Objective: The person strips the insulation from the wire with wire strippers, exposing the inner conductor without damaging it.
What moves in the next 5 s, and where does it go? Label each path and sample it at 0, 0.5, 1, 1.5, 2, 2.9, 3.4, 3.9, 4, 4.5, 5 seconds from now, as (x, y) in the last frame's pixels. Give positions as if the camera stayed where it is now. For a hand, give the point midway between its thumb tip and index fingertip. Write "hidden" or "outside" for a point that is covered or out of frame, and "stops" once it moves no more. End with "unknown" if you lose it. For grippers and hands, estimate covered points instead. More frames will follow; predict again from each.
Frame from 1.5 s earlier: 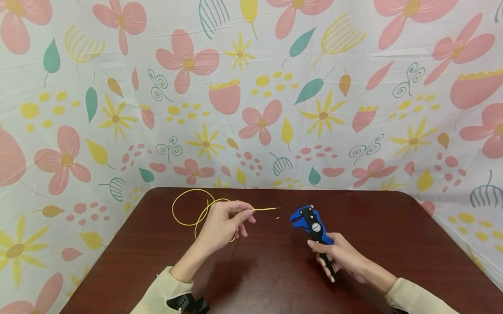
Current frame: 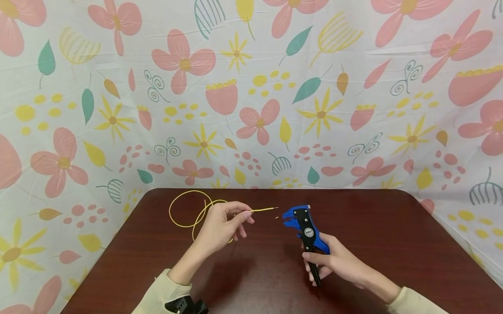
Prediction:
blue and black wire stripper: (310, 235) (311, 231) (314, 233) (314, 231) (306, 230) (300, 232) stops
right hand: (311, 250) (311, 243) (313, 238) (311, 237) (303, 242) (296, 246) (295, 249) stops

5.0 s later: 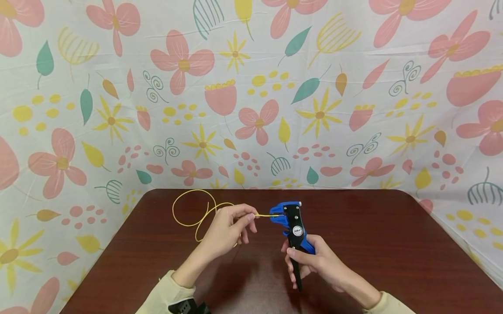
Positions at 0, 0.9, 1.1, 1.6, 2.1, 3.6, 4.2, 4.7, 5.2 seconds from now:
right hand: (294, 251) (295, 250) (295, 250) (295, 248) (294, 248) (295, 245) (296, 242) stops

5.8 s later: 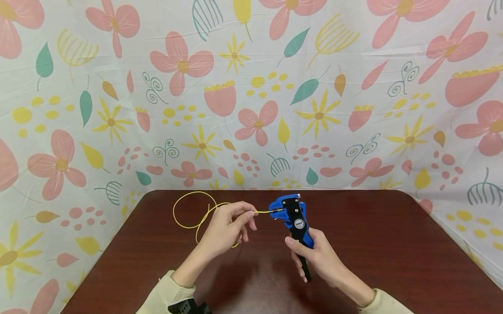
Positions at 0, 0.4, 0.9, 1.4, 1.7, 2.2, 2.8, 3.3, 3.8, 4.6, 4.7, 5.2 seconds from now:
blue and black wire stripper: (299, 227) (301, 227) (301, 226) (302, 226) (303, 226) (303, 226) (304, 226) (304, 226) (306, 226) (310, 223) stops
right hand: (297, 242) (298, 243) (298, 241) (298, 239) (298, 238) (299, 238) (300, 238) (300, 238) (303, 238) (306, 234) (306, 234) (309, 237)

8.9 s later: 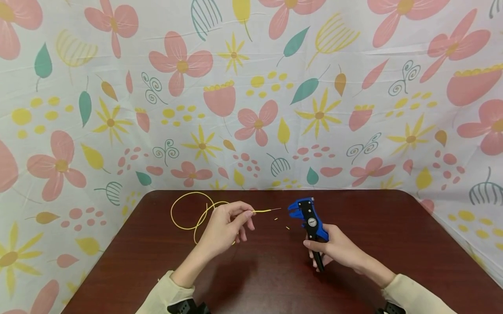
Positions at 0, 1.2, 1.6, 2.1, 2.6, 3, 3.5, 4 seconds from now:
blue and black wire stripper: (313, 226) (317, 225) (317, 226) (316, 227) (312, 227) (306, 231) (303, 231) (300, 232)
right hand: (314, 240) (319, 234) (320, 237) (317, 233) (312, 235) (306, 241) (302, 244) (298, 244)

